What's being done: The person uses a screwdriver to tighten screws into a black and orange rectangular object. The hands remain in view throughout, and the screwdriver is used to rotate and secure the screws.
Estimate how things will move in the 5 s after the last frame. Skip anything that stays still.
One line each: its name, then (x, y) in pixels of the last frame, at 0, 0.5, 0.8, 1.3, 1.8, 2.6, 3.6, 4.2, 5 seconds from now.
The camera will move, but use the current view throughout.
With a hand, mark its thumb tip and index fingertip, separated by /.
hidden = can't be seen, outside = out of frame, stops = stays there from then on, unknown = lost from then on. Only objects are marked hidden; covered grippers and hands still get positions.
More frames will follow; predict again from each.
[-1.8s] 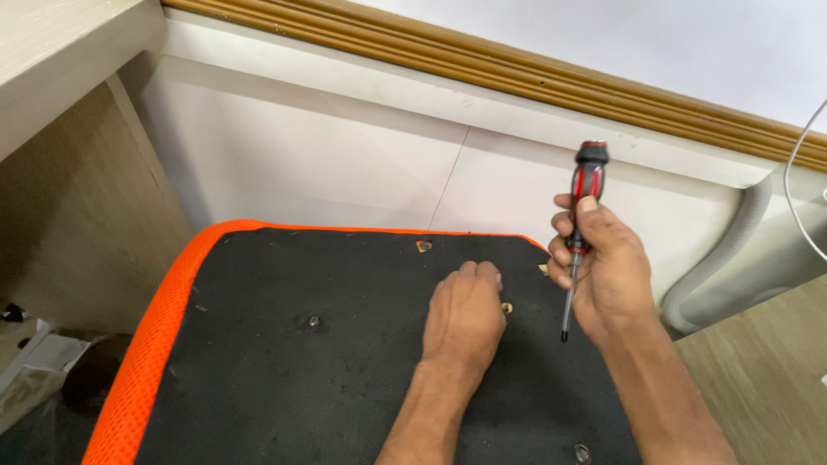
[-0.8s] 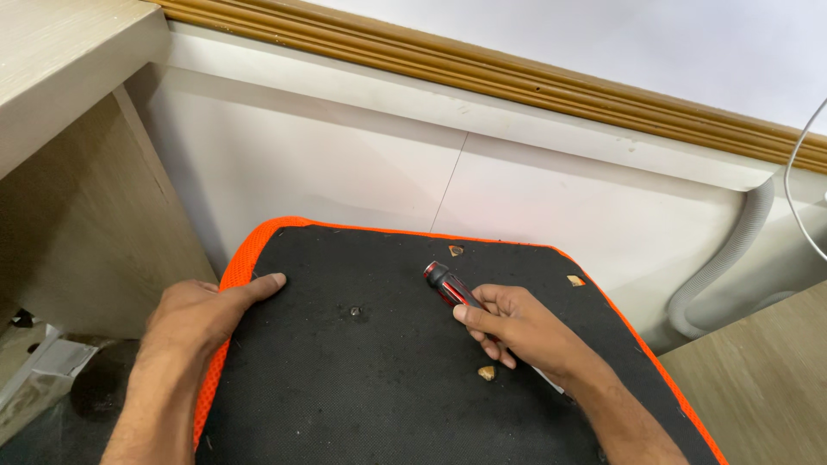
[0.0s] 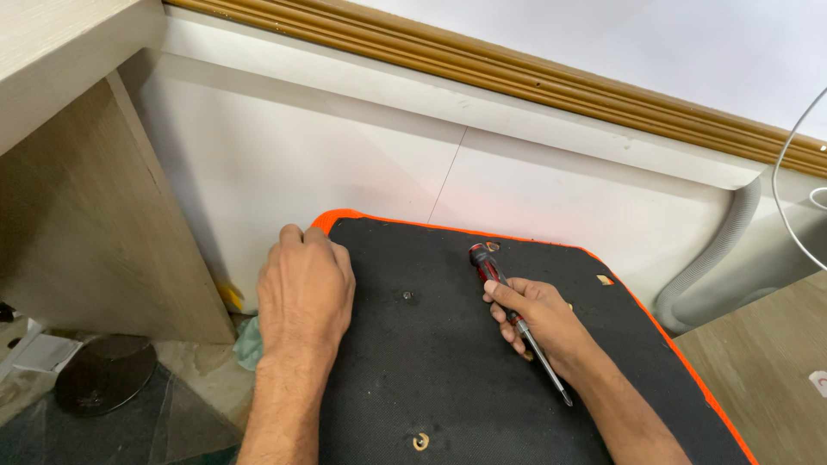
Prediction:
red and black screwdriver: (504, 300) (501, 290) (502, 291) (517, 293) (458, 323) (460, 311) (464, 308) (452, 340) (448, 341)
black and orange chair seat: (478, 362) (473, 365) (475, 368) (483, 363) (493, 368) (490, 368) (495, 353) (495, 357) (496, 360)
small metal screw: hidden hidden hidden hidden hidden (427, 338) (432, 328) (416, 365) (415, 372)
left hand: (329, 248)/(318, 258) (377, 277)/(383, 269) (406, 289)/(403, 291) (445, 381)/(439, 357) (420, 326)/(420, 335) (337, 342)/(250, 328) (427, 394)/(393, 331) (430, 429)/(410, 388) (430, 421)/(424, 401)
right hand: (488, 282)/(488, 303) (485, 283)/(490, 301) (485, 285)/(492, 301) (496, 298)/(502, 303) (423, 333)/(420, 331) (435, 333)/(435, 334) (437, 323)/(438, 326) (429, 369)/(429, 363) (423, 364)/(427, 366)

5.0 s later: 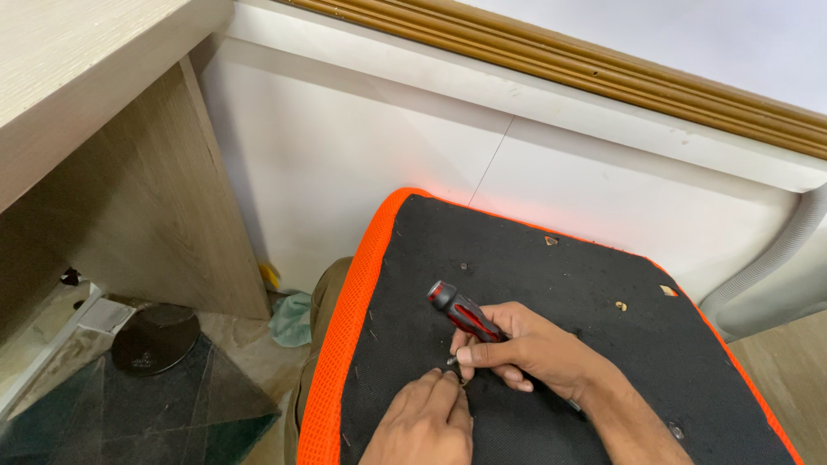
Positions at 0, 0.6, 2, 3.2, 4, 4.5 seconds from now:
red and black screwdriver: (487, 332) (499, 323) (507, 340) (502, 342) (531, 252) (514, 262)
black and orange chair seat: (532, 354) (542, 361) (550, 383) (523, 356) (516, 360) (515, 358)
small metal screw: (452, 360) (462, 343) hidden hidden hidden hidden
left hand: (463, 411)/(457, 390) (467, 406)/(457, 364) (490, 371)/(473, 362) (474, 375)/(460, 362) (466, 378)/(454, 370) (467, 376)/(454, 372)
right hand: (462, 353)/(464, 356) (476, 341)/(470, 335) (486, 363)/(505, 362) (489, 309)/(476, 346) (521, 254)/(518, 229) (503, 269)/(499, 244)

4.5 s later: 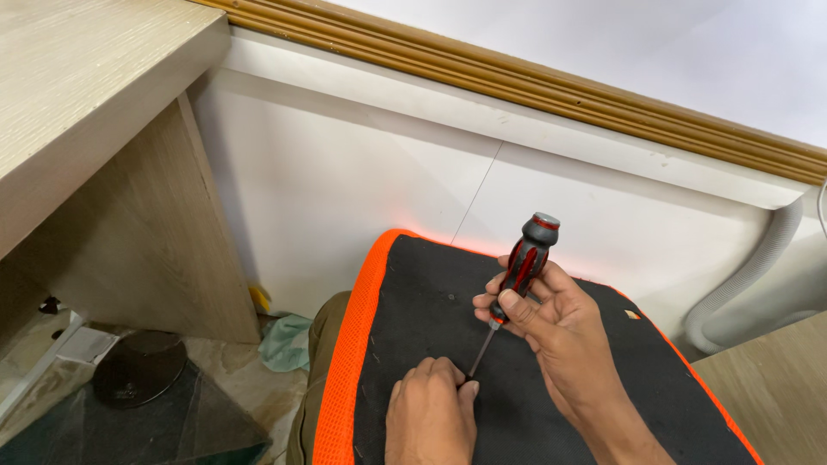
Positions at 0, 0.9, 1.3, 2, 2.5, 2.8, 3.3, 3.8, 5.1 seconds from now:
red and black screwdriver: (514, 284) (504, 297) (490, 294) (512, 299) (519, 303) (508, 299) (504, 304) (525, 300) (514, 301)
left hand: (470, 392)/(457, 389) (472, 395)/(458, 386) (472, 399)/(458, 383) (467, 405)/(457, 384) (470, 405)/(458, 383) (468, 404)/(458, 381) stops
right hand: (504, 291)/(500, 266) (497, 302)/(487, 273) (487, 306)/(479, 279) (492, 323)/(497, 280) (495, 318)/(499, 281) (492, 321)/(493, 281) (485, 332)/(490, 287) (502, 322)/(504, 280) (510, 328)/(501, 286)

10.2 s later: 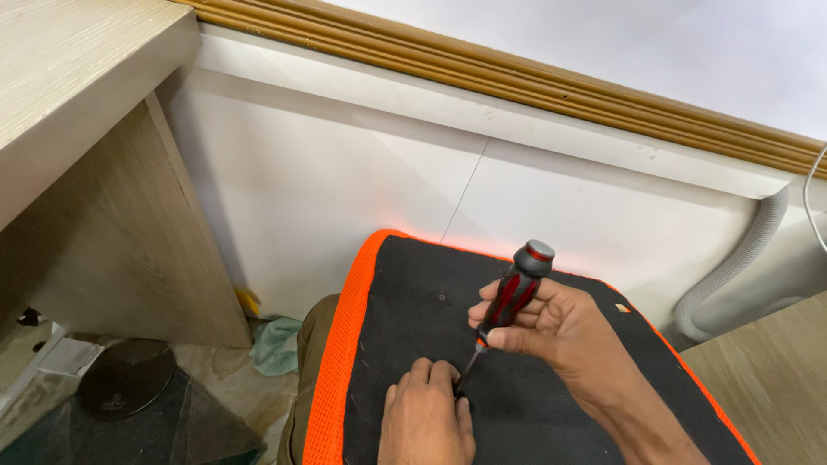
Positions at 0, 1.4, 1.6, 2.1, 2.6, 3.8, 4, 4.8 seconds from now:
red and black screwdriver: (503, 311) (510, 311) (504, 308) (504, 311) (510, 307) (509, 309) (518, 320) (516, 334)
right hand: (491, 339)/(486, 290) (495, 337)/(497, 293) (494, 337)/(486, 292) (486, 342)/(490, 293) (497, 332)/(493, 283) (516, 299)/(508, 288) (544, 308)/(533, 325) (530, 333)/(520, 352)

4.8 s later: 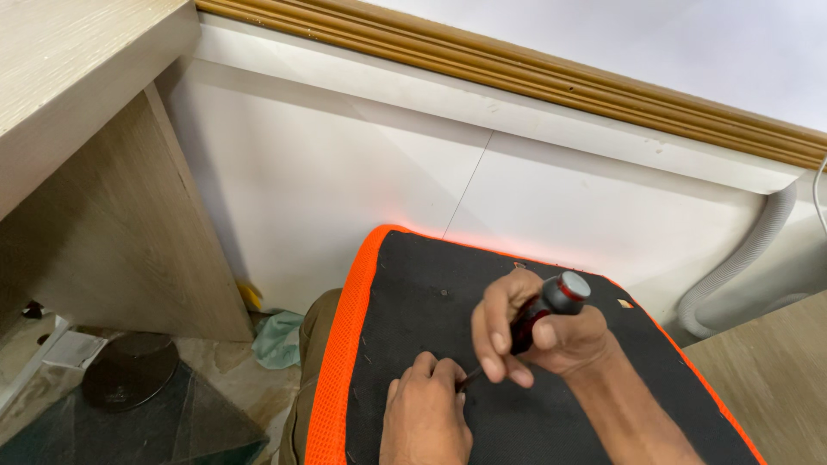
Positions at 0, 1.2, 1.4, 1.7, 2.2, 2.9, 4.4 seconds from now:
red and black screwdriver: (525, 328) (525, 316) (497, 294) (511, 308) (480, 289) (506, 297) (495, 316)
right hand: (539, 328)/(528, 347) (528, 321)/(531, 339) (480, 264)/(519, 303) (486, 274)/(507, 317) (481, 303)/(467, 265) (473, 299)/(489, 269) (469, 259)/(482, 299)

